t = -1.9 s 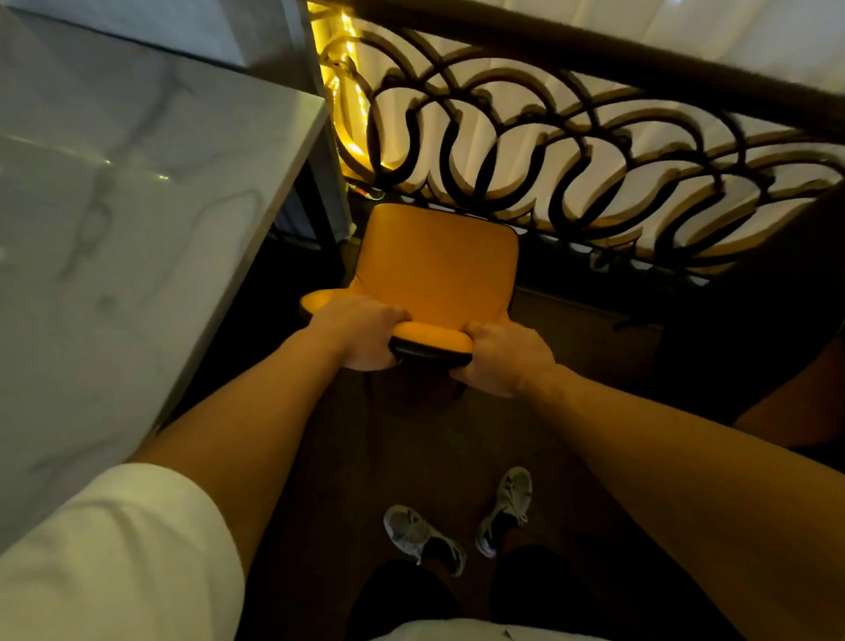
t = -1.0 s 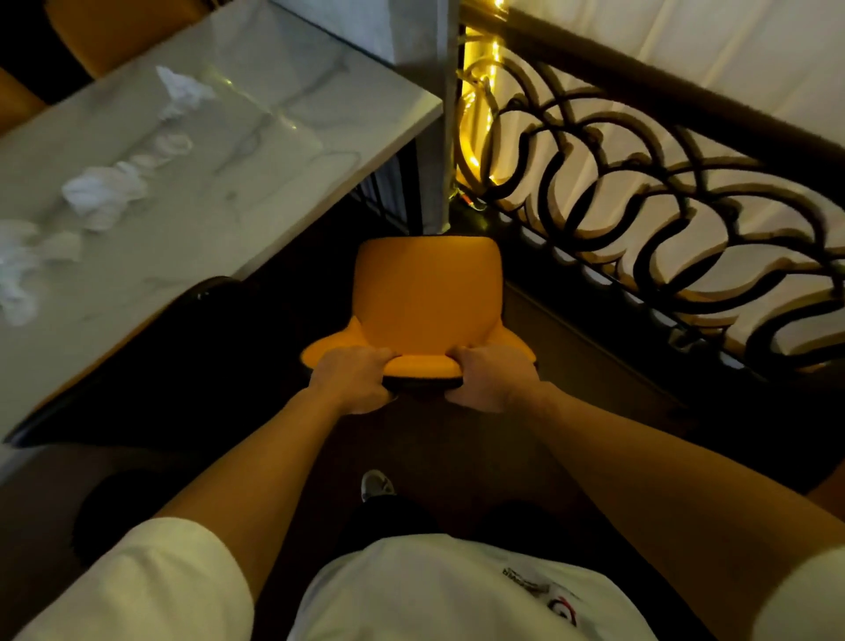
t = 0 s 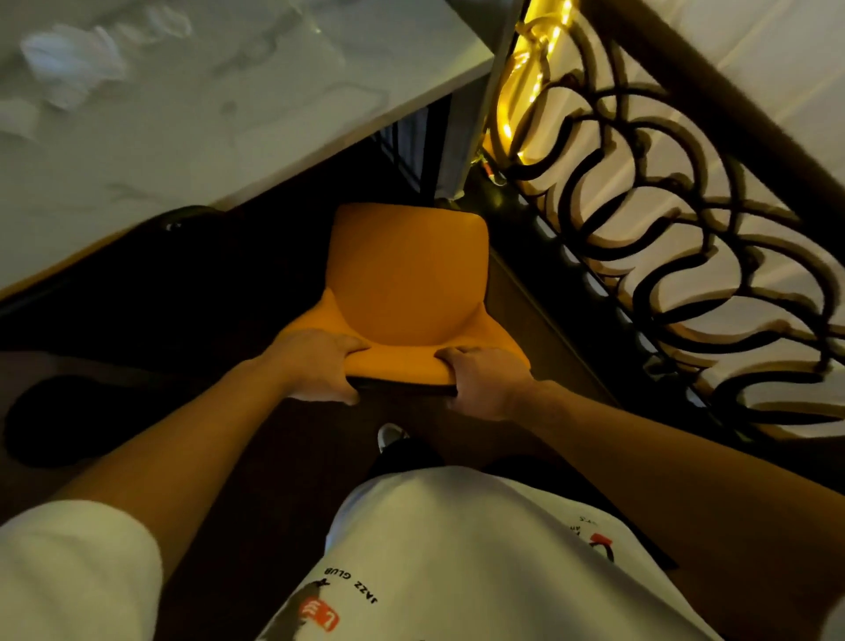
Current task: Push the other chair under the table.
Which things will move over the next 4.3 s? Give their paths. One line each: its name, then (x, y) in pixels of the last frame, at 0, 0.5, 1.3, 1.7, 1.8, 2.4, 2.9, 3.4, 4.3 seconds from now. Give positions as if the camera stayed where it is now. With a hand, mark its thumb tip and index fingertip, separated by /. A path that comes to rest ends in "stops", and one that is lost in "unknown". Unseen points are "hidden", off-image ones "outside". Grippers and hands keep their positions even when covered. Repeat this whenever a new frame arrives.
orange chair with black back: (407, 299) (421, 310) (508, 326) (516, 322) (514, 317) (508, 273) (492, 250) (474, 233) (442, 193)
left hand: (360, 398)/(370, 338) (383, 410)/(380, 356) (522, 420)/(496, 389) (540, 408)/(509, 359) (540, 400)/(512, 352) (530, 356)/(504, 311) (506, 331)/(484, 289) (484, 310)/(463, 266) (445, 259)/(431, 215)
right hand: (440, 395)/(434, 348) (468, 392)/(447, 360) (586, 364)/(539, 344) (592, 356)/(549, 334) (590, 352)/(548, 331) (571, 325)/(535, 291) (545, 303)/(510, 269) (525, 278)/(492, 245) (487, 230)/(459, 201)

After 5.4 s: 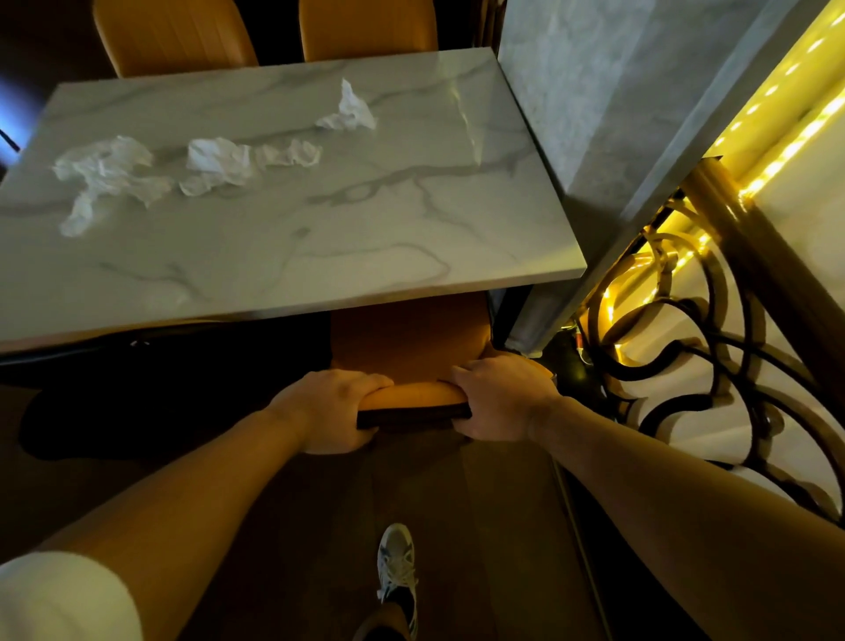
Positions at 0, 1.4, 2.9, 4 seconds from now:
orange chair with black back: (412, 370) (416, 328) (415, 302) (402, 309)
left hand: (383, 421)/(397, 367) (387, 347)/(399, 306) (387, 322)/(398, 291) (382, 331)/(365, 289)
right hand: (443, 414)/(439, 380) (442, 339)/(436, 309) (442, 312)/(437, 287) (425, 334)/(445, 272)

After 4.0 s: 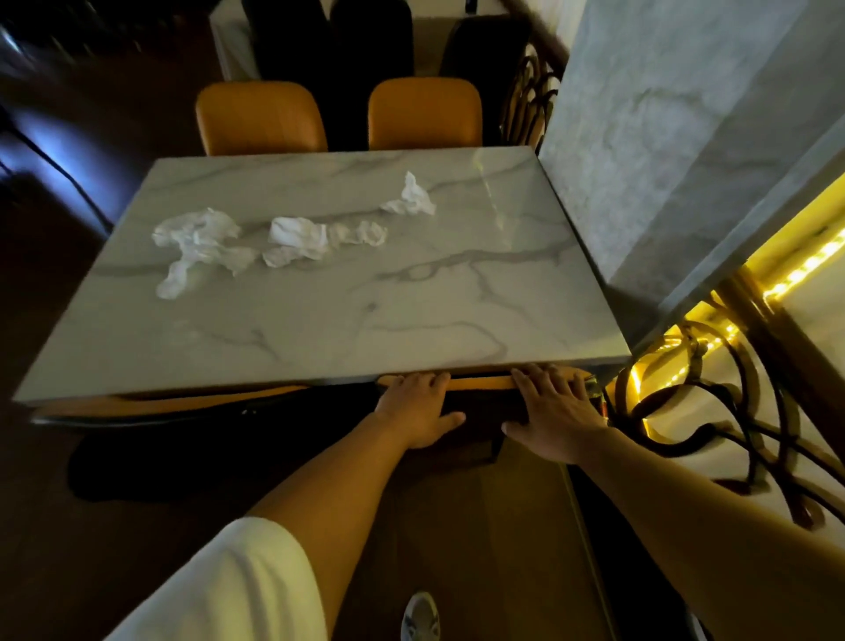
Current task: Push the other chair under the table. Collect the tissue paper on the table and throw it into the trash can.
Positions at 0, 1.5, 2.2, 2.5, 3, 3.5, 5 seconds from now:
orange chair with black back: (483, 397) (435, 405) stops
left hand: (463, 415)/(442, 371) outside outside outside outside outside (144, 199)/(186, 189)
right hand: (500, 420)/(516, 362) outside/(80, 580) outside outside outside outside (151, 226)/(180, 232)

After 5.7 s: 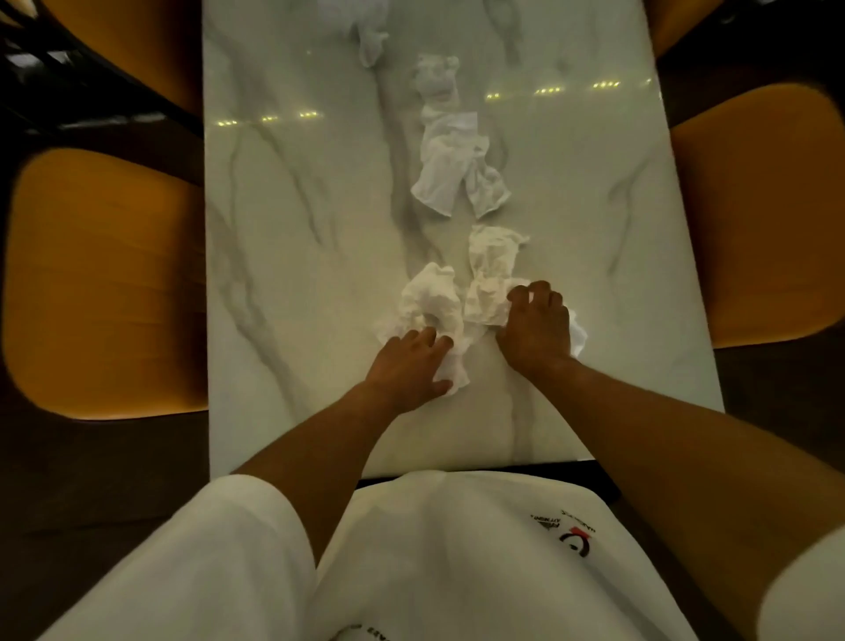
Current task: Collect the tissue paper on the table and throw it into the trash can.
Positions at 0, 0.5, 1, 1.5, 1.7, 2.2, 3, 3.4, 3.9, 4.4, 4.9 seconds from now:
crumpled white tissue: (428, 315) (440, 314) (458, 321) (426, 234) (444, 237) (403, 245) (351, 136) (352, 85) (393, 154) (412, 264) (417, 342)
long crumpled white tissue: (508, 284) (509, 290) (508, 280) (474, 240) (482, 227) (444, 226) (427, 163) (427, 142) (436, 183) (471, 294) (475, 340)
large folded white tissue: (449, 165) (449, 165) (449, 165) (449, 165) (451, 165) (390, 195) (369, 109) hidden hidden hidden hidden
small crumpled white tissue: (437, 82) (437, 82) (437, 82) (437, 82) (437, 82) (437, 82) (435, 86) (410, 102) hidden hidden hidden
pointed crumpled white tissue: (359, 21) (359, 21) (359, 21) (359, 21) (359, 21) (359, 21) (359, 21) (364, 12) (366, 99) hidden hidden
left hand: (447, 378)/(442, 343) (426, 349)/(419, 350) (430, 338)/(436, 315) (418, 222)/(419, 226) (437, 226)/(438, 232) (402, 241)/(395, 199) (335, 117)/(354, 40) (348, 70)/(366, 24) (360, 155)/(367, 142) (389, 322)/(396, 294) (409, 331)/(411, 330)
right hand: (510, 327)/(522, 295) (551, 316)/(543, 322) (529, 293)/(548, 264) (488, 259)/(490, 259) (514, 219)/(513, 217) (467, 217)/(472, 202) (429, 161)/(428, 86) (423, 143)/(430, 115) (426, 175)/(442, 164) (468, 296)/(477, 289) (482, 338)/(491, 329)

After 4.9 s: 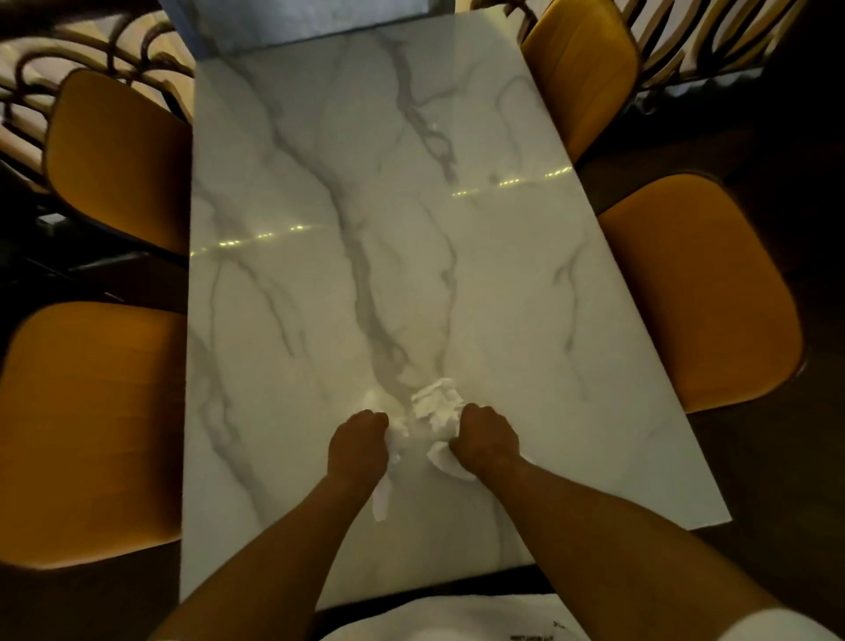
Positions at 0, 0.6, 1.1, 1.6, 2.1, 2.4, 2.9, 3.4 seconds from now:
crumpled white tissue: (388, 443) (386, 457) (486, 486) outside (673, 607) (629, 563) (603, 540) (603, 545)
long crumpled white tissue: (446, 434) (456, 463) (559, 520) outside outside (659, 605) (618, 570) (613, 555)
left hand: (377, 433)/(381, 431) (376, 436)/(379, 435) (483, 468)/(478, 455) (697, 626)/(686, 596) (673, 586)/(664, 578) (632, 549)/(622, 541) (612, 541)/(603, 540) (606, 550)/(595, 532)
right hand: (452, 431)/(462, 420) (475, 454)/(486, 437) (594, 526)/(589, 491) outside outside (668, 602)/(667, 599) (625, 553)/(630, 554) (636, 556)/(634, 553)

